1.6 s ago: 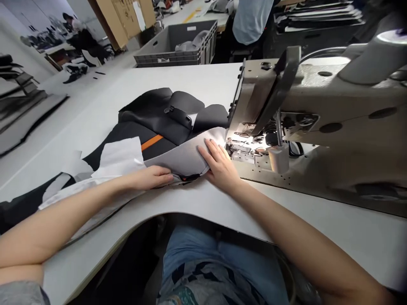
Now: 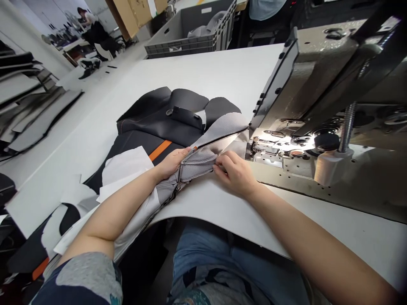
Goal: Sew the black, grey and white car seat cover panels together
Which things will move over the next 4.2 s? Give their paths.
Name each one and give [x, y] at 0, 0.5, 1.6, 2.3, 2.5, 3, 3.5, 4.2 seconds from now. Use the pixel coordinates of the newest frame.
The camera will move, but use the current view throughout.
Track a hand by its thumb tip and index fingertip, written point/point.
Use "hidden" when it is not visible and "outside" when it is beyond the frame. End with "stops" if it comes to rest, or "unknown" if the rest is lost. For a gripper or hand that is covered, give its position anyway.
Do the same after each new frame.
black, grey and white car seat cover: [149, 161] [143, 158] [159, 167] [173, 147] [186, 147] [216, 146] [214, 147] [213, 148]
left hand: [194, 148]/[202, 159] [195, 182]/[193, 179] [242, 154]/[246, 143] [238, 149]/[243, 142] unknown
right hand: [215, 166]/[215, 167] [205, 181]/[207, 180] [250, 182]/[236, 169] [256, 261]/[247, 251] [308, 286]/[309, 289] outside outside outside

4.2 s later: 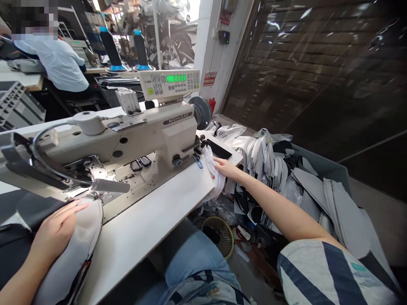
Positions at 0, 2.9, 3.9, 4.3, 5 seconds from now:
black, grey and white car seat cover: [38, 241] outside outside outside outside
long white zipper tape: [216, 176] [161, 301] [145, 284] [144, 263] [136, 240]
left hand: [76, 215]/[88, 210] [110, 231]/[106, 236] outside/[162, 254] [112, 230]/[113, 229] [105, 239]/[98, 217]
right hand: [214, 163]/[210, 161] [165, 297]/[166, 301] [136, 289]/[152, 291] [161, 281]/[159, 279] [114, 216]/[107, 213]

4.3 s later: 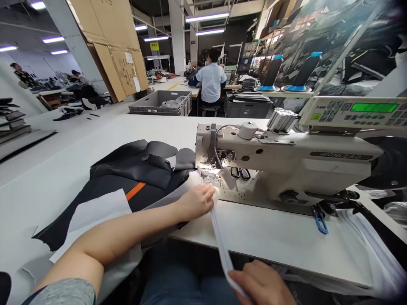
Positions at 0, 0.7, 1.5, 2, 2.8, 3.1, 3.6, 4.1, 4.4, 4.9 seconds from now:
black, grey and white car seat cover: [124, 199] [142, 187] [141, 187] [142, 187] [145, 186] [147, 186] [148, 198] [146, 202] stops
long white zipper tape: [223, 250] [217, 226] [210, 227] [210, 227] [216, 229] [216, 229] [215, 232] [215, 227] [215, 232] [213, 227]
left hand: [211, 203]/[209, 203] [200, 204]/[202, 186] [197, 196]/[201, 185] [199, 198]/[202, 186] [211, 204]/[202, 192] [211, 197]/[204, 186] [193, 215]/[201, 200] [195, 202]/[194, 196] [199, 209]/[196, 202] [200, 213]/[205, 205]
right hand: [234, 283]/[229, 277] [210, 194]/[206, 188] [198, 197]/[203, 181] [209, 191]/[204, 185] [208, 184]/[206, 180] [208, 186]/[202, 180] [211, 195]/[199, 191] [209, 193]/[203, 187] [196, 192]/[197, 199] unknown

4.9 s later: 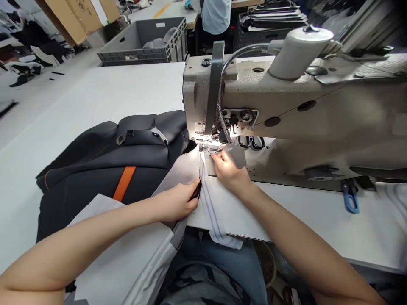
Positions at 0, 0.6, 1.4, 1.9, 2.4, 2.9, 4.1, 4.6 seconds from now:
black, grey and white car seat cover: [120, 195] [121, 188] [123, 179] [125, 172] [125, 176] [90, 183] [121, 145] [124, 152]
long white zipper tape: [211, 212] [210, 205] [213, 206] [216, 205] [217, 205] [220, 225] [220, 225] [222, 208]
left hand: [195, 200]/[201, 186] [199, 178]/[203, 175] [196, 166]/[196, 163] [197, 154]/[193, 152] [176, 162]/[175, 154] [103, 162]/[118, 165] [191, 194]/[193, 167] [180, 181]/[197, 163]

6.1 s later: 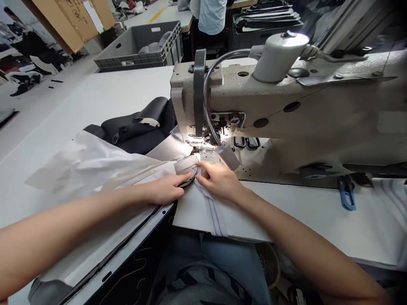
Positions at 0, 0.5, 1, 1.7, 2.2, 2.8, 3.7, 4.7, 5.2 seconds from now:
black, grey and white car seat cover: [114, 176] [122, 181] [122, 179] [123, 175] [127, 172] [130, 172] [126, 177] [132, 174] [136, 167]
long white zipper tape: [214, 212] [209, 206] [205, 224] [201, 213] [200, 210] [203, 211] [202, 210] [205, 209] [203, 207]
left hand: [180, 190]/[194, 173] [178, 191]/[191, 173] [187, 196]/[192, 170] [184, 189]/[196, 170] [190, 175]/[198, 159] [192, 170]/[197, 159] [184, 177]/[188, 178] [194, 175]/[198, 167] [194, 163]/[196, 167]
right hand: [198, 179]/[197, 169] [222, 216]/[205, 203] [200, 285]/[202, 284] [199, 170]/[195, 163] [203, 162]/[199, 154] [201, 163]/[196, 155] [205, 166]/[200, 163] [206, 160]/[200, 157] [205, 162]/[197, 159]

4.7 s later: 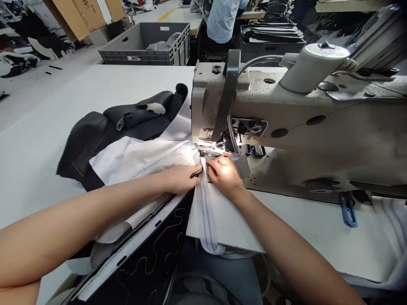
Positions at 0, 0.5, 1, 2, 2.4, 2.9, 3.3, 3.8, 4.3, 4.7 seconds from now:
black, grey and white car seat cover: [134, 174] [139, 167] [141, 170] [147, 171] [147, 172] [146, 172] [147, 170] [146, 168] [148, 157] [149, 159]
long white zipper tape: [207, 216] [205, 214] [213, 238] [208, 218] stops
left hand: [200, 180]/[202, 172] [200, 168]/[201, 172] [190, 195]/[188, 191] [201, 177]/[208, 167] [198, 170]/[198, 172] [192, 172]/[197, 168] [192, 169]/[196, 168] [195, 168]/[195, 168] [195, 159]/[193, 161] [195, 161]/[192, 163]
right hand: [211, 165]/[205, 162] [211, 167]/[202, 164] [194, 206]/[188, 207] [210, 168]/[201, 160] [205, 167]/[207, 167] [203, 163]/[204, 167] [204, 164]/[203, 167] [205, 167]/[198, 163] [204, 170]/[199, 159] [203, 171]/[200, 160]

